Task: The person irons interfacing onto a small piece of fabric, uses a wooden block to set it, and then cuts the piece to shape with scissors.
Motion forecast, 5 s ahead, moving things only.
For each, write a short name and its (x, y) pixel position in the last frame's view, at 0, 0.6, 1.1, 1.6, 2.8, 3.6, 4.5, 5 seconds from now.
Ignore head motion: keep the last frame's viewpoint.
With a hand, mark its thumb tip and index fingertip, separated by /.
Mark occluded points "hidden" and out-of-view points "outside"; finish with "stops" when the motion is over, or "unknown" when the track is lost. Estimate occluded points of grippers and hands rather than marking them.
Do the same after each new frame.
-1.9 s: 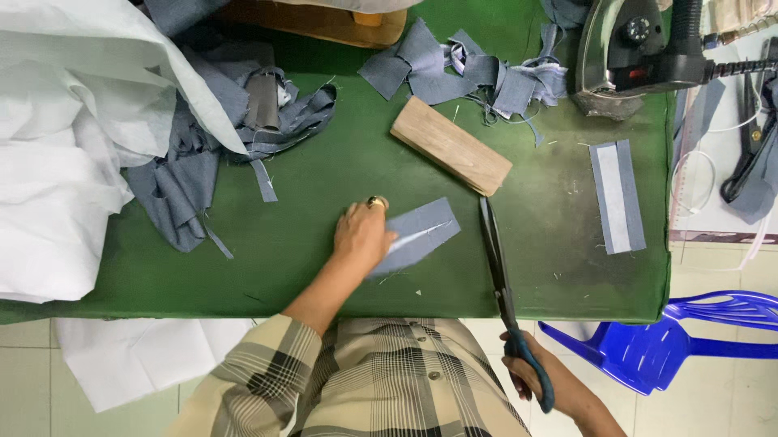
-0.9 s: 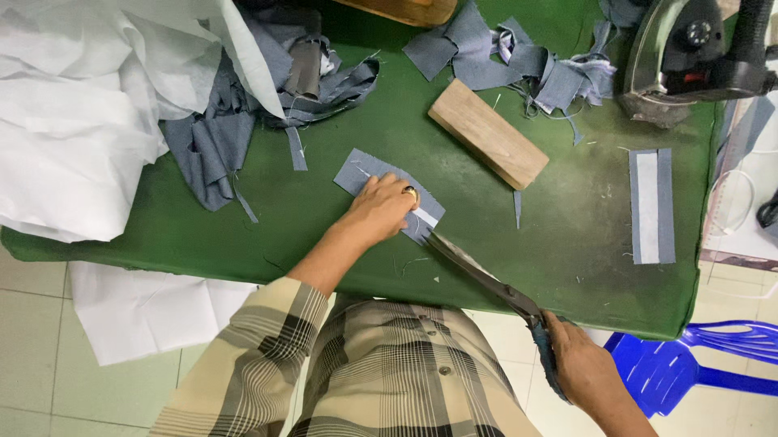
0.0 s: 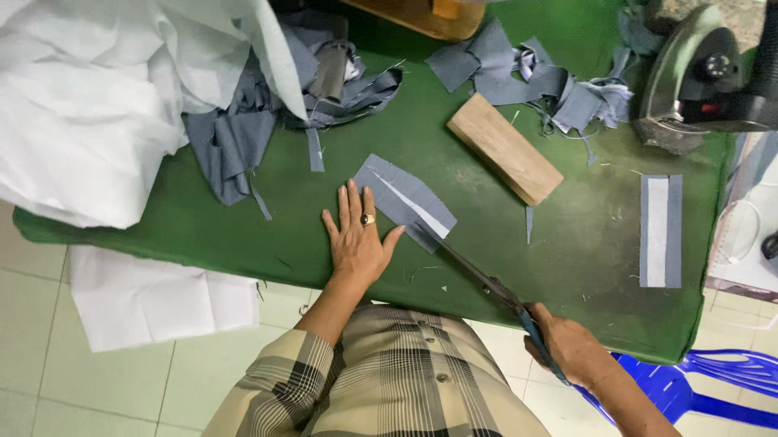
large scissors with blue handles: (501, 294) (497, 280) (485, 271) (471, 263) (481, 224) (509, 203) stops
blue fabric piece with tapered white interfacing: (405, 203) (405, 203) (405, 203) (405, 203) (405, 203) (396, 144) (549, 243) (563, 302)
rectangular blue fabric piece with white interfacing stripe: (660, 231) (660, 231) (660, 231) (660, 231) (660, 231) (666, 218) (544, 325) (576, 312)
left hand: (402, 232)/(365, 194) (402, 231)/(363, 194) (403, 231)/(363, 195) (403, 231)/(362, 195) (399, 230)/(365, 194) (384, 172)/(390, 162) (510, 242)/(512, 226) (510, 315)/(506, 302)
right hand: (530, 345)/(528, 322) (531, 330)/(526, 312) (517, 320)/(515, 308) (507, 313)/(504, 305) (487, 280)/(497, 263) (648, 262)/(669, 260) (567, 302)/(570, 298) (574, 289)/(575, 282)

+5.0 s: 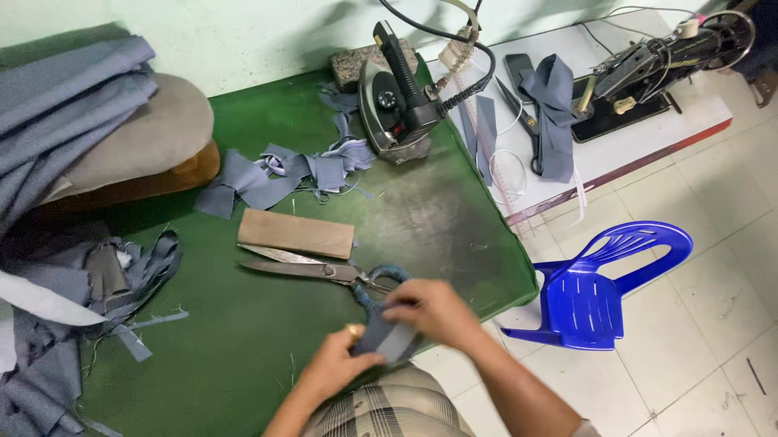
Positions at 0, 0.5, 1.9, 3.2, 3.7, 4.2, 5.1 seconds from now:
large scissors with blue handles: (334, 272) (334, 272) (334, 272) (310, 246) (318, 216) stops
blue fabric piece with tapered white interfacing: (379, 337) (532, 96) (471, 150) (471, 150) (471, 150) (471, 150) hidden
rectangular blue fabric piece with white interfacing stripe: (395, 337) (534, 93) (474, 149) (474, 149) (474, 149) (474, 149) hidden
straight blue fabric strip: (241, 182) (241, 182) (201, 197) (239, 355) (227, 358) (244, 337) outside
wooden block: (295, 233) (295, 233) (295, 233) (278, 207) (277, 180) stops
left hand: (381, 362)/(374, 354) (296, 336)/(300, 334) (213, 351)/(195, 334) (160, 423)/(151, 421) (180, 420)/(154, 415) (207, 374)/(176, 354) outside
right hand: (390, 317)/(391, 310) (569, 110)/(570, 105) (247, 241)/(244, 235) (303, 271)/(296, 237) (295, 300)/(305, 287) (399, 253)/(406, 248) (305, 425)/(270, 420)

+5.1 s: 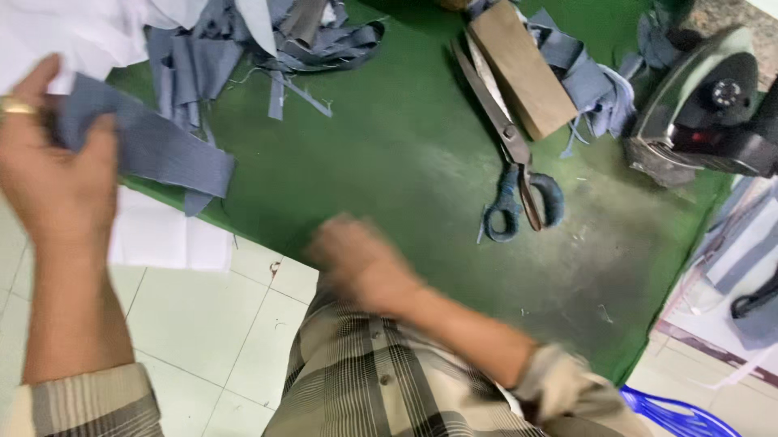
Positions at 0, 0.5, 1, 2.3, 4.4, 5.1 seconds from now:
straight blue fabric strip: (148, 143) (290, 167) (366, 227) stops
steam iron with black handle: (715, 103) (695, 148) (675, 194) (307, 197) (694, 93) (699, 122)
left hand: (106, 127)/(55, 62) (367, 218)/(388, 193) (325, 218)/(319, 199) (192, 176)/(176, 149) (305, 190)/(285, 168) (302, 189)/(292, 161)

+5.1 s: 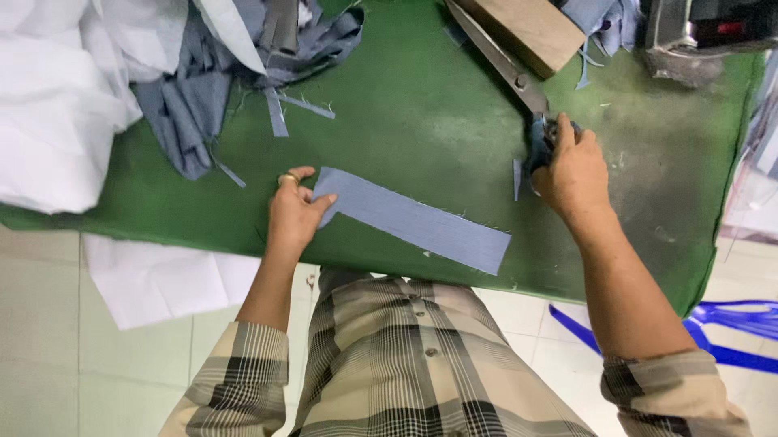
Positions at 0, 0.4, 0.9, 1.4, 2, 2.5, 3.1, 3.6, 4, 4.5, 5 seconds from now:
large scissors with blue handles: (528, 92) (444, 263) (343, 307) (344, 296) (389, 314) (585, 228) (601, 175) stops
straight blue fabric strip: (411, 221) (411, 221) (411, 221) (411, 221) (411, 221) (411, 221) (456, 234) (692, 245) outside outside outside
small notched blue fabric piece: hidden hidden hidden hidden (280, 114) (330, 154) (349, 164) (442, 197) (424, 196) (431, 194) (421, 192)
left hand: (331, 203)/(312, 179) (326, 215)/(332, 190) (323, 222)/(326, 206) (322, 223)/(324, 212) (261, 128)/(256, 113) (321, 152)/(318, 134) (342, 169)/(335, 145) (417, 200)/(412, 179) (397, 197)/(391, 186) (402, 197)/(394, 191) (398, 194)/(395, 200)
right hand: (546, 177)/(564, 122) (426, 314)/(431, 351) (309, 356)/(322, 331) (308, 348)/(331, 312) (372, 368)/(380, 363) (575, 286)/(598, 271) (489, 249)/(498, 226) (694, 248)/(691, 241) outside (623, 227)/(653, 206) (426, 253)/(437, 208)

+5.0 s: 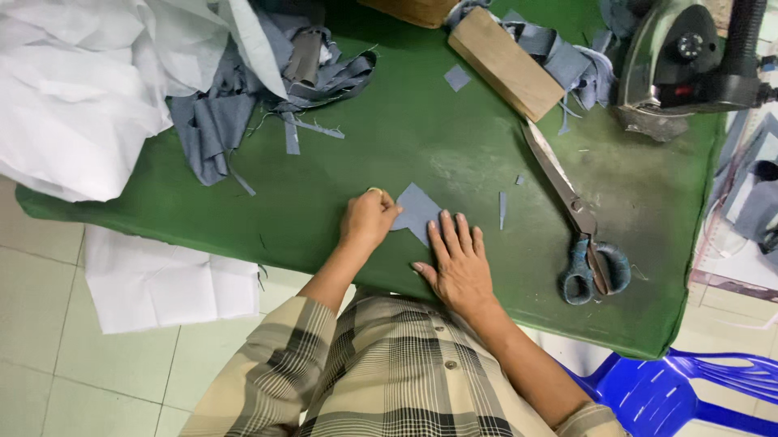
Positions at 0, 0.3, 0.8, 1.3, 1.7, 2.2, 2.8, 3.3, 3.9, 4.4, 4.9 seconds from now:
large scissors with blue handles: (581, 215) (581, 215) (580, 215) (508, 333) (470, 305) (468, 296) (464, 273) (464, 316) (452, 292) (446, 266) (545, 200)
small notched blue fabric piece: (417, 214) (420, 214) (420, 207) (420, 207) (415, 207) (416, 207) (410, 207) (406, 205) (406, 201) (397, 209) (422, 197)
left hand: (396, 213)/(393, 218) (397, 215)/(392, 206) (449, 243)/(429, 198) (419, 246)/(418, 224) (429, 240)/(430, 239) (430, 239)/(429, 244) (426, 239)/(424, 244) (409, 237)/(409, 226) (407, 227)/(411, 226) (403, 231)/(405, 227) (410, 196)/(404, 192)
right hand: (415, 270)/(430, 230) (484, 262)/(500, 230) (577, 290)/(601, 241) (526, 402)/(526, 407) (481, 365)/(483, 358) (476, 359)/(485, 358) (475, 331)/(488, 336) (478, 375)/(480, 371) (462, 349)/(460, 339) (460, 321)/(475, 327) (554, 275)/(572, 228)

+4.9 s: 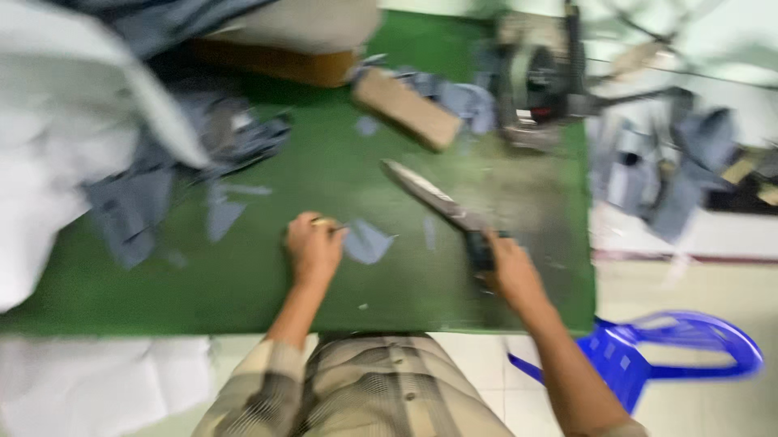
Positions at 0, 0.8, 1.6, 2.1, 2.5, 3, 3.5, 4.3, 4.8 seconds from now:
small notched blue fabric piece: (353, 237) (681, 170) hidden hidden hidden hidden hidden hidden hidden
triangular blue fabric scrap: (376, 244) (376, 244) (366, 230) (295, 179) stops
long irregular blue fabric remnant: (129, 209) (129, 209) (144, 202) (183, 182) (267, 224) (298, 239) (350, 231) (330, 231) (255, 265)
left hand: (341, 238)/(335, 236) (393, 281)/(391, 273) (156, 250)/(156, 246) (180, 221)/(172, 212) (345, 288)/(361, 263) (248, 225)/(252, 213) (233, 240)/(230, 233) (194, 227)/(214, 201) (128, 196)/(118, 191)
right hand: (483, 282)/(487, 237) (682, 162)/(679, 175) (339, 272)/(375, 239) (292, 216)/(319, 182) (369, 129)/(373, 124) (353, 270)/(375, 251) (510, 241)/(508, 229) (448, 269)/(453, 216) (426, 254)/(428, 228)

